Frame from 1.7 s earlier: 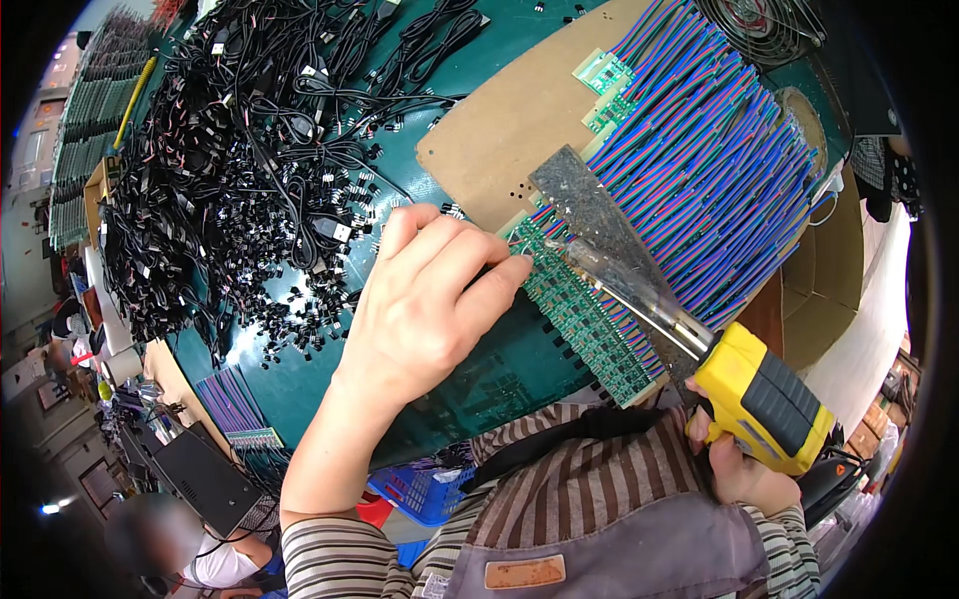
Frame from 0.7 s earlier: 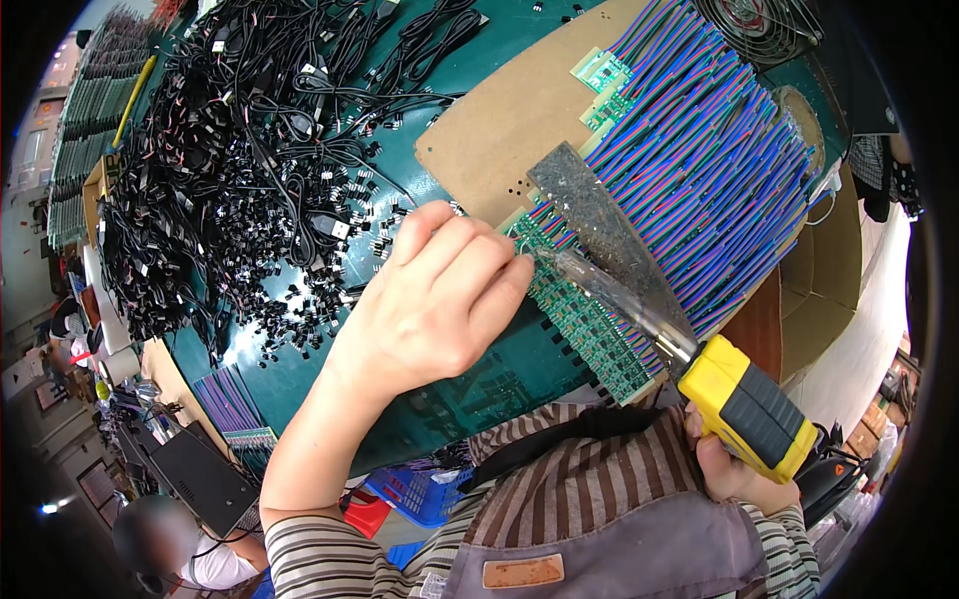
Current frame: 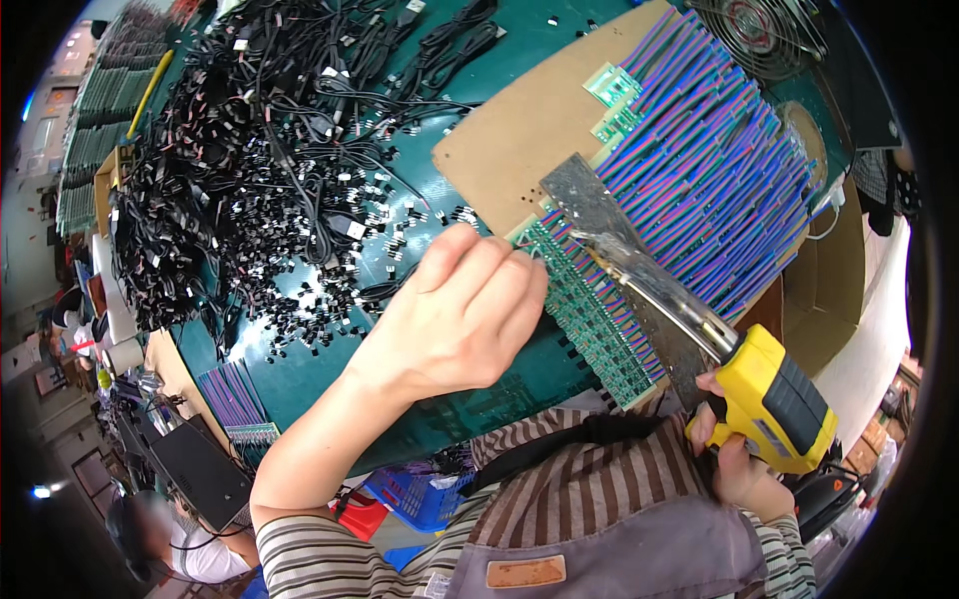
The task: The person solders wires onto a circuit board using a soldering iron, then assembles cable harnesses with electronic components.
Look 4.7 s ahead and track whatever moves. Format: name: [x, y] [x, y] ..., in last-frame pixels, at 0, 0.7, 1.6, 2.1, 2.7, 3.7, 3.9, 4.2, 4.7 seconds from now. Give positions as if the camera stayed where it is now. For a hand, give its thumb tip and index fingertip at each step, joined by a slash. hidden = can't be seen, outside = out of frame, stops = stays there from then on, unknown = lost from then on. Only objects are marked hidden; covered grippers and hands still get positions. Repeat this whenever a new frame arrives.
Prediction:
yellow soldering gun: [757, 382] [790, 338] [796, 299] [787, 304] [796, 331] [790, 364] [785, 367] [747, 386] [726, 403]
bunch of black USB cables: hidden hidden [211, 122] [188, 87] [404, 108] [403, 134] stops
black USB cable: [382, 292] [409, 305] stops
black USB cable: hidden hidden hidden hidden hidden [365, 206] [515, 278] [525, 269] [531, 272]
left hand: [511, 302]/[533, 264] [196, 184]/[195, 165] [215, 116]/[234, 74] [184, 84]/[195, 58] [429, 120]/[417, 41] [333, 186]/[368, 128] [474, 307]/[512, 274] [525, 300]/[545, 280] [529, 297]/[540, 272]
right hand: [729, 451]/[707, 378] [761, 395]/[746, 341] [758, 361]/[754, 343] [768, 352]/[757, 319] [774, 391]/[750, 343] [764, 427]/[735, 369] [755, 428]/[725, 372] [712, 451]/[695, 383] [686, 454]/[691, 422]

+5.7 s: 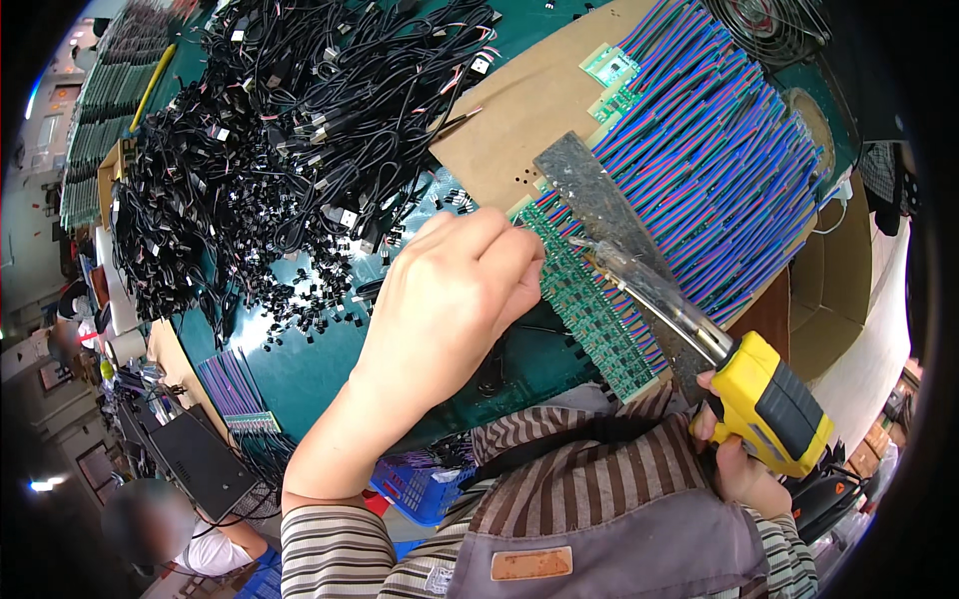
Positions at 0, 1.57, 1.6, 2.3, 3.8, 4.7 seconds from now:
yellow soldering gun: [754, 386] [780, 380] [781, 380] [776, 388] [757, 389] [786, 346]
black USB cable: [494, 359] [514, 293] [514, 294] [505, 298] [533, 252] hidden
left hand: [519, 267]/[524, 257] [546, 358]/[555, 344] [548, 353]/[554, 342] [521, 344]/[529, 332] [531, 285]/[545, 263] [525, 288]/[540, 256]
right hand: [718, 452]/[706, 378] [746, 448]/[719, 371] [745, 449]/[719, 372] [740, 459]/[716, 379] [721, 440]/[710, 386] [764, 402]/[738, 338]

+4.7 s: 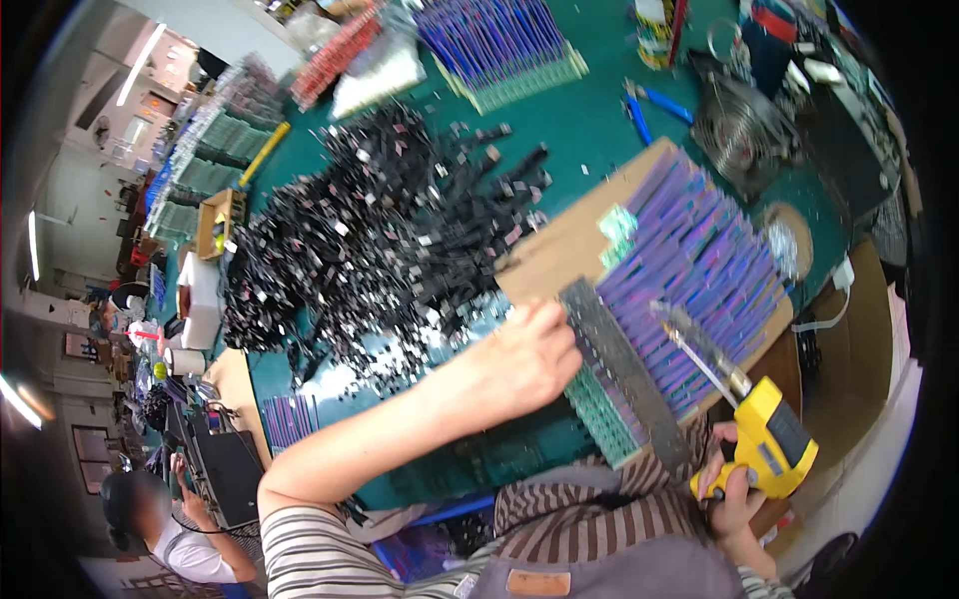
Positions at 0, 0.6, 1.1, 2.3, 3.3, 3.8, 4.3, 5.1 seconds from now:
yellow soldering gun: [764, 424] [758, 441] [725, 467] [743, 450] [764, 399] [681, 371] [692, 358] [743, 469]
black USB cable: hidden hidden hidden hidden [464, 333] [582, 436] [598, 424] [561, 374]
left hand: [548, 379]/[561, 357] [549, 369]/[554, 357] [551, 375]/[556, 366] [557, 375]/[556, 367] [512, 310]/[517, 306] [579, 434]/[582, 426] [571, 438]/[580, 426] [546, 390]/[566, 375]
right hand: [740, 470]/[725, 424] [729, 489]/[713, 446] [692, 517]/[691, 467] [713, 504]/[706, 444] [677, 505]/[706, 413] [596, 445]/[618, 414] [605, 435]/[616, 419] [694, 499]/[690, 469]

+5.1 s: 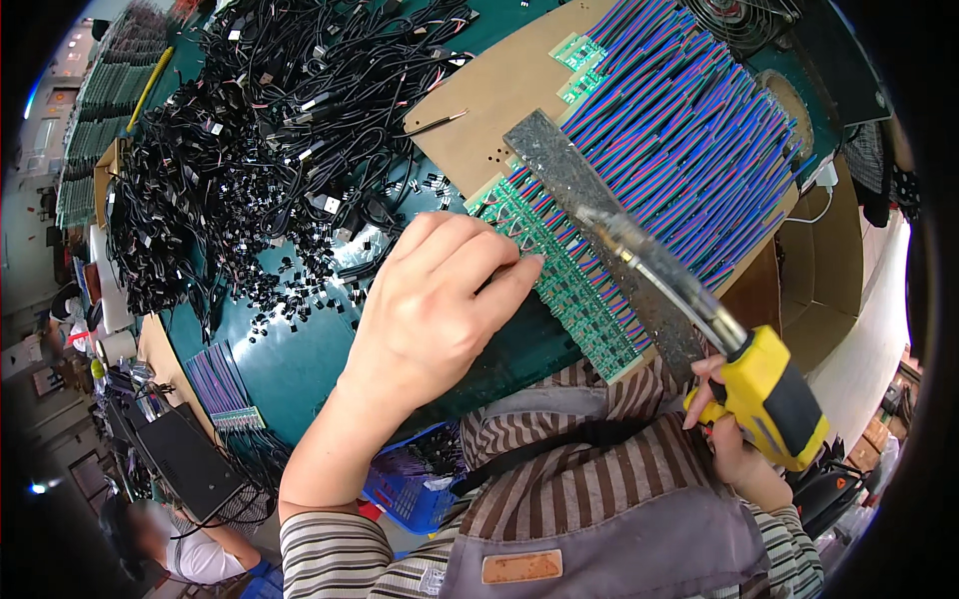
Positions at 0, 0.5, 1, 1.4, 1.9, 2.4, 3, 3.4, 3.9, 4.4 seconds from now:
yellow soldering gun: [757, 380] [732, 390] [741, 389] [732, 391] [726, 394] [745, 392] [768, 365] [765, 367] [753, 387] [734, 397]
black USB cable: [517, 262] [515, 256] [514, 255] [519, 254] [535, 261] [533, 260] [535, 258] [467, 284] hidden hidden
black USB cable: hidden hidden hidden hidden hidden hidden hidden [400, 149] [405, 221] [404, 223]
left hand: [501, 286]/[528, 262] [504, 284]/[523, 261] [506, 281]/[524, 258] [505, 286]/[525, 259] [514, 303]/[532, 268] [514, 307]/[536, 266] [522, 303]/[541, 271] [428, 130]/[423, 114] [512, 311]/[536, 287] [519, 311]/[541, 285]
right hand: [700, 415]/[693, 377] [681, 427]/[685, 397] [685, 424]/[688, 400] [691, 427]/[686, 394] [685, 433]/[686, 401] [698, 431]/[693, 415] [741, 420]/[715, 362] [735, 420]/[704, 354] [709, 435]/[701, 403] [693, 436]/[692, 415]

